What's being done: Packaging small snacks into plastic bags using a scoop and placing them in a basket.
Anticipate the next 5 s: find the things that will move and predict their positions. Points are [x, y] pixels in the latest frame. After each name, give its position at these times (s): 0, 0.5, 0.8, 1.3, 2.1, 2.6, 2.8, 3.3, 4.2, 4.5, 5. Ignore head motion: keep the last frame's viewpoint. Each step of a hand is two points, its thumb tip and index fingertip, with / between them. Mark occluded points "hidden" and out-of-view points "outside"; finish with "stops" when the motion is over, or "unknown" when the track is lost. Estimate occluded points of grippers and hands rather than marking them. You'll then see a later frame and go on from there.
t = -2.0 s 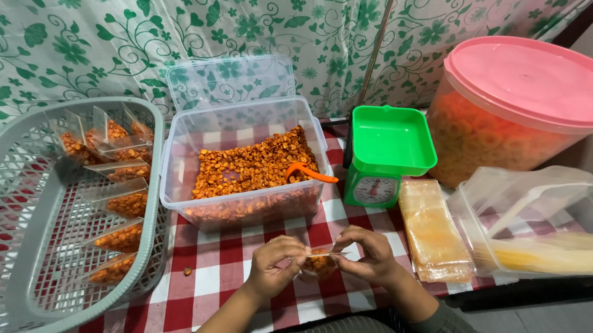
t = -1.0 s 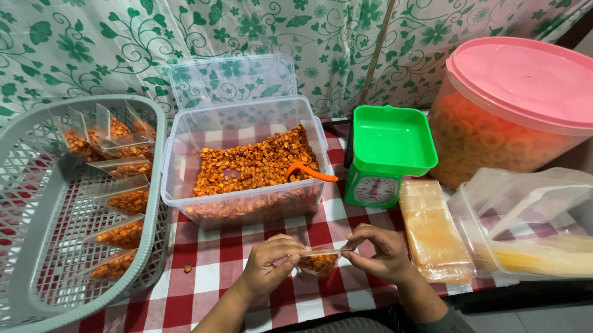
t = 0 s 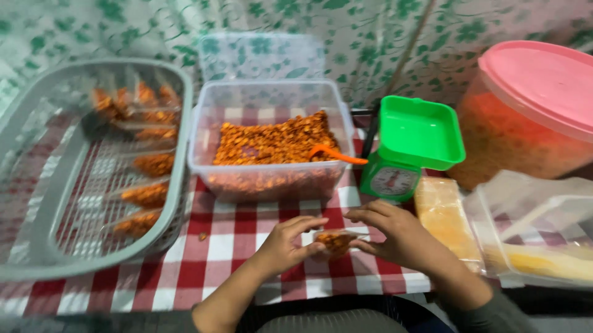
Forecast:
clear snack bag with orange snacks: [335, 241] [326, 211] [130, 92] [142, 106] [91, 111] stops
clear plastic zip bag: hidden hidden hidden hidden hidden hidden hidden [409, 225] [307, 183] [314, 170] [299, 162]
left hand: [323, 249]/[325, 223] [236, 272]/[244, 248] [224, 274]/[232, 256] [220, 267]/[227, 261] [200, 325]/[198, 304] [281, 290]/[280, 271] [300, 281]/[301, 263] [310, 266]/[313, 248] [343, 206]/[291, 136] [347, 201]/[319, 139] [345, 189]/[326, 140]
right hand: [354, 242]/[349, 217] [298, 168]/[295, 169] [96, 49]/[97, 42] [114, 87]/[107, 60] [215, 312]/[177, 290] [353, 229]/[359, 210] [366, 236]/[368, 218] [435, 228]/[434, 219] [342, 204]/[330, 167] [348, 186]/[326, 168] [332, 178]/[338, 167]

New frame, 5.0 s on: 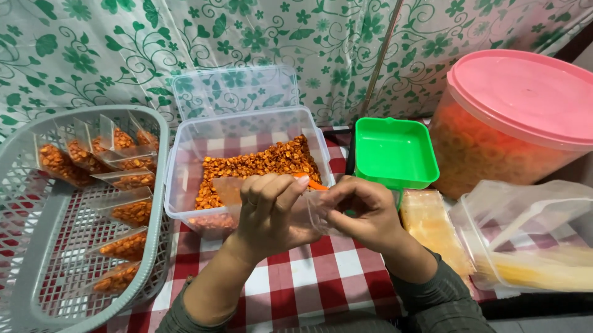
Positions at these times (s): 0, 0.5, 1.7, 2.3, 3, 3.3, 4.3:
clear plastic zip bag: [283, 202] [272, 197] [282, 195] [289, 184] [286, 180] [286, 180] [277, 179]
left hand: [336, 226]/[308, 178] [308, 204]/[289, 176] [277, 201]/[265, 172] [283, 204]/[228, 169] [242, 187]/[222, 156] [236, 185]/[223, 160] [225, 170]/[220, 177]
right hand: [321, 214]/[326, 202] [307, 201]/[308, 199] [304, 221]/[305, 179] [322, 217]/[328, 176] [313, 209]/[318, 166] [314, 209]/[318, 167] [309, 206]/[312, 167]

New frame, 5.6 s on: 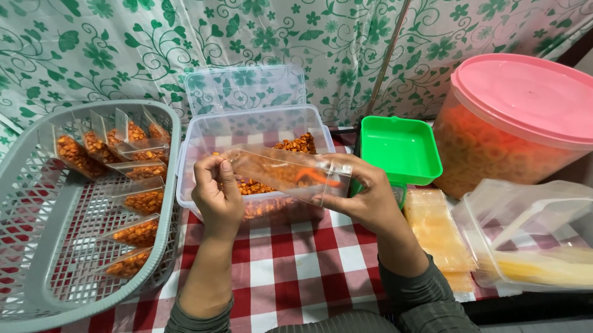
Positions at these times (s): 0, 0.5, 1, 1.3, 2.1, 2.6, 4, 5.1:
clear plastic zip bag: [287, 172] [292, 174] [295, 176] [293, 175] [298, 163] [296, 165] [302, 161] [231, 156]
orange plastic scoop: [314, 177] [314, 177] [314, 177] [314, 177] [314, 177] [314, 177] [314, 177] [303, 172]
left hand: [223, 162]/[225, 161] [225, 168]/[225, 170] [231, 164]/[232, 160] [229, 161]/[230, 166] [242, 166]/[239, 152] [244, 162]/[243, 157] [324, 196]/[308, 147] [258, 155]/[215, 130]
right hand: [310, 202]/[316, 165] [316, 205]/[323, 166] [322, 207]/[325, 167] [319, 206]/[321, 167] [325, 191]/[331, 153] [323, 196]/[329, 157] [307, 183]/[314, 149] [316, 190]/[314, 183]

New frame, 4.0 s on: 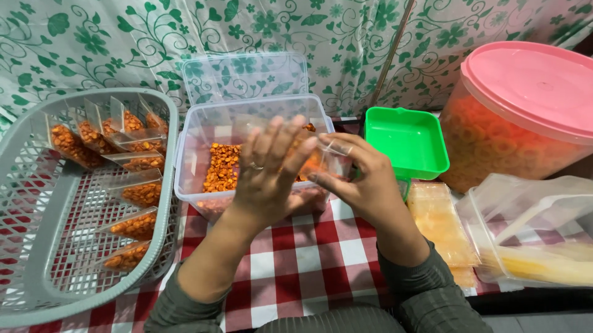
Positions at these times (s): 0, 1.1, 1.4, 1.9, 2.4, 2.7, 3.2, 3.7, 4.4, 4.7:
clear plastic zip bag: [306, 153] [232, 146] [231, 146] [233, 147] [234, 148] [233, 151] [244, 151] [264, 142] [252, 146] [226, 147]
orange plastic scoop: [315, 176] [307, 164] [296, 146] [285, 153] [299, 141] [309, 140] [325, 122] [319, 84] [279, 91] [278, 134]
left hand: [328, 189]/[313, 138] [260, 145]/[215, 118] [256, 146]/[213, 120] [258, 147]/[215, 121] [258, 148]/[217, 121] [259, 149]/[216, 122] [267, 153]/[232, 121] [285, 143]/[259, 110] [267, 133]/[248, 105] [247, 139]/[217, 119]
right hand: [311, 175]/[319, 140] [319, 181]/[317, 175] [305, 153]/[297, 149] [292, 164]/[290, 161] [296, 139]/[301, 142] [312, 124]/[311, 125] [333, 99]/[331, 96] [331, 49]/[339, 45] [284, 129]/[269, 130] [283, 139]/[280, 133]

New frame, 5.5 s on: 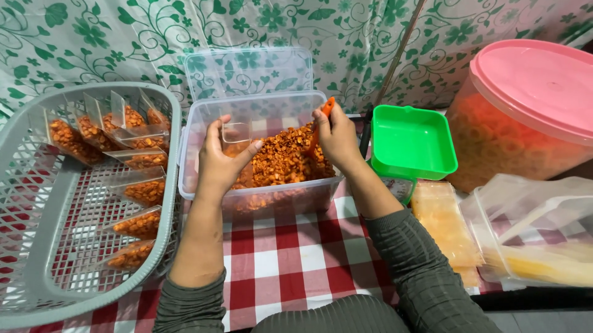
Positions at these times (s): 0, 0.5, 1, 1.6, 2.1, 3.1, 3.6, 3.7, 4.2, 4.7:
clear plastic zip bag: [238, 150] [264, 142] [270, 136] [236, 149] [231, 149] [260, 141] [269, 138] [264, 140] [230, 155] [228, 154]
orange plastic scoop: [317, 132] [332, 92] [292, 83] [282, 100] [295, 140] [320, 83] [274, 104] [271, 102] [253, 131] [281, 162]
left hand: [261, 145]/[229, 119] [287, 143]/[259, 110] [289, 143]/[266, 111] [257, 128]/[226, 106] [254, 146]/[222, 124] [279, 144]/[257, 113] [294, 143]/[264, 115] [290, 142]/[264, 114] [252, 145]/[214, 121] [251, 151]/[214, 127]
right hand: [318, 110]/[316, 116] [348, 49]/[346, 50] [292, 59]/[294, 56] [290, 115]/[276, 108] [284, 140]/[297, 146] [339, 36]/[338, 38] [276, 106]/[269, 99] [276, 127]/[266, 124] [272, 141]/[259, 138] [279, 159]/[283, 158]

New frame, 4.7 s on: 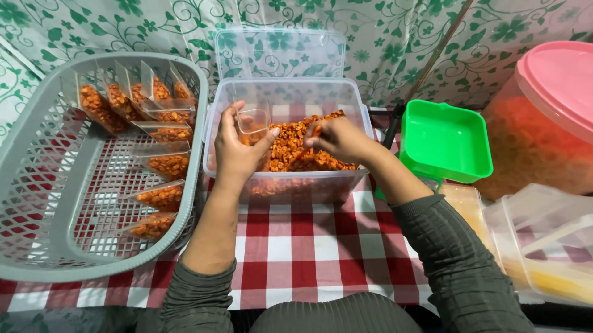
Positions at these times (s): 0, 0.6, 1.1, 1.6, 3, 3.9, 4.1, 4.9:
clear plastic zip bag: [255, 134] [270, 132] [300, 125] [276, 131] [283, 134] [287, 135] [274, 131] [264, 136]
orange plastic scoop: [307, 148] [353, 103] [338, 81] [317, 97] [371, 79] [321, 73] [337, 72] [318, 145]
left hand: [278, 133]/[243, 105] [290, 137]/[260, 101] [318, 132]/[291, 97] [301, 122]/[272, 93] [305, 134]/[282, 102] [308, 127]/[287, 97] [293, 113]/[265, 86] [286, 135]/[257, 103]
right hand: [305, 144]/[309, 144] [368, 72]/[365, 76] [349, 64]/[351, 56] [330, 108]/[319, 104] [403, 29]/[397, 31] [326, 118]/[314, 119] [351, 91]/[340, 88] [314, 135]/[318, 138]

